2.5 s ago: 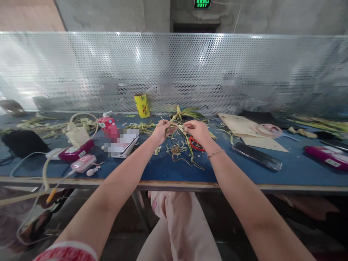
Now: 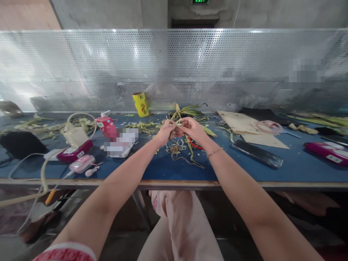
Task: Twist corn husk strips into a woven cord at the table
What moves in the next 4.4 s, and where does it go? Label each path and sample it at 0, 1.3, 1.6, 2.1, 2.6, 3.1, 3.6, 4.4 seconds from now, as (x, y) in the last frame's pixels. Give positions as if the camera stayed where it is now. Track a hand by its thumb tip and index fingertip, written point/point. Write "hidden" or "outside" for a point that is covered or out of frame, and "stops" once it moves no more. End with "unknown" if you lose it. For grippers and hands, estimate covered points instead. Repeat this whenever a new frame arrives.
right hand: (180, 127)/(181, 122) (180, 128)/(180, 124) (182, 129)/(180, 126) (180, 133)/(180, 129) (180, 132)/(182, 129) (181, 133)/(184, 128) (180, 131)/(182, 126) (177, 136)/(178, 126)

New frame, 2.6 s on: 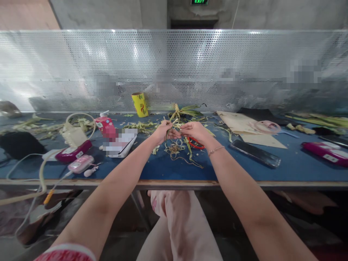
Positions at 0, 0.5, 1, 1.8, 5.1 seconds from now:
left hand: (174, 123)/(171, 124) (172, 123)/(170, 124) (174, 120)/(170, 122) (176, 120)/(173, 122) (167, 118)/(164, 120)
right hand: (178, 132)/(180, 129) (180, 134)/(182, 129) (179, 132)/(180, 127) (176, 136)/(176, 127) (138, 167)/(134, 164)

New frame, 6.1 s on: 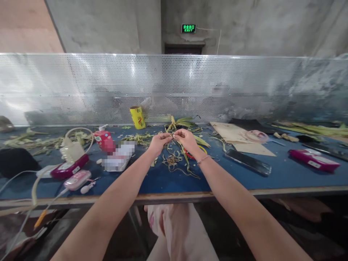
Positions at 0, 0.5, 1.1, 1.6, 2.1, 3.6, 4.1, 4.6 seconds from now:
left hand: (173, 138)/(172, 135) (174, 138)/(173, 137) (172, 134)/(170, 135) (167, 131)/(167, 132) (170, 136)/(170, 136) stops
right hand: (174, 137)/(175, 135) (173, 136)/(171, 136) (173, 137)/(168, 133) (172, 137)/(166, 131) (173, 136)/(170, 132) unknown

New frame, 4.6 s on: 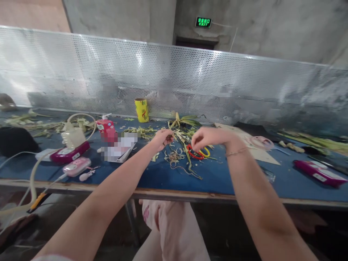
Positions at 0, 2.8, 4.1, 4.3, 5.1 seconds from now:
thin husk string: (184, 170) (184, 170) (180, 179) (181, 177) (180, 149)
left hand: (174, 133)/(172, 134) (178, 138)/(176, 139) (181, 140)/(179, 140) (181, 140)/(180, 141) (178, 141)/(177, 142)
right hand: (194, 150)/(194, 151) (197, 180)/(198, 179) (187, 184)/(189, 182) (190, 177)/(190, 184) (183, 140)/(182, 138)

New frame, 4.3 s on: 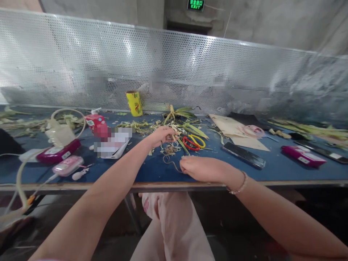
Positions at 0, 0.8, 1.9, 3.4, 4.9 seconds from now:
red and yellow scissors: (190, 141) (190, 141) (189, 141) (186, 129) (189, 134)
thin husk string: (178, 169) (176, 141) hidden hidden hidden
left hand: (176, 133)/(175, 134) (173, 134)/(172, 135) (170, 129)/(169, 130) (167, 127)/(167, 128) (166, 125)/(164, 127)
right hand: (187, 169)/(186, 176) (178, 132)/(177, 131) (187, 142)/(189, 140) (178, 127)/(184, 127) (179, 133)/(185, 130)

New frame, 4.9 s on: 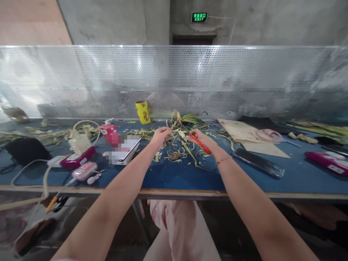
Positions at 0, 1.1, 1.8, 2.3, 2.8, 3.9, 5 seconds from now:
red and yellow scissors: (196, 140) (196, 142) (198, 143) (200, 142) (198, 142) (202, 143) (202, 143)
left hand: (172, 132)/(170, 133) (177, 138)/(177, 140) (176, 138)/(176, 139) (175, 138)/(174, 139) (175, 138)/(175, 140) stops
right hand: (185, 139)/(192, 136) (185, 141)/(191, 139) (186, 143)/(193, 139) (188, 141)/(193, 138) (189, 144)/(194, 140) (191, 144)/(196, 140) (193, 144)/(197, 138)

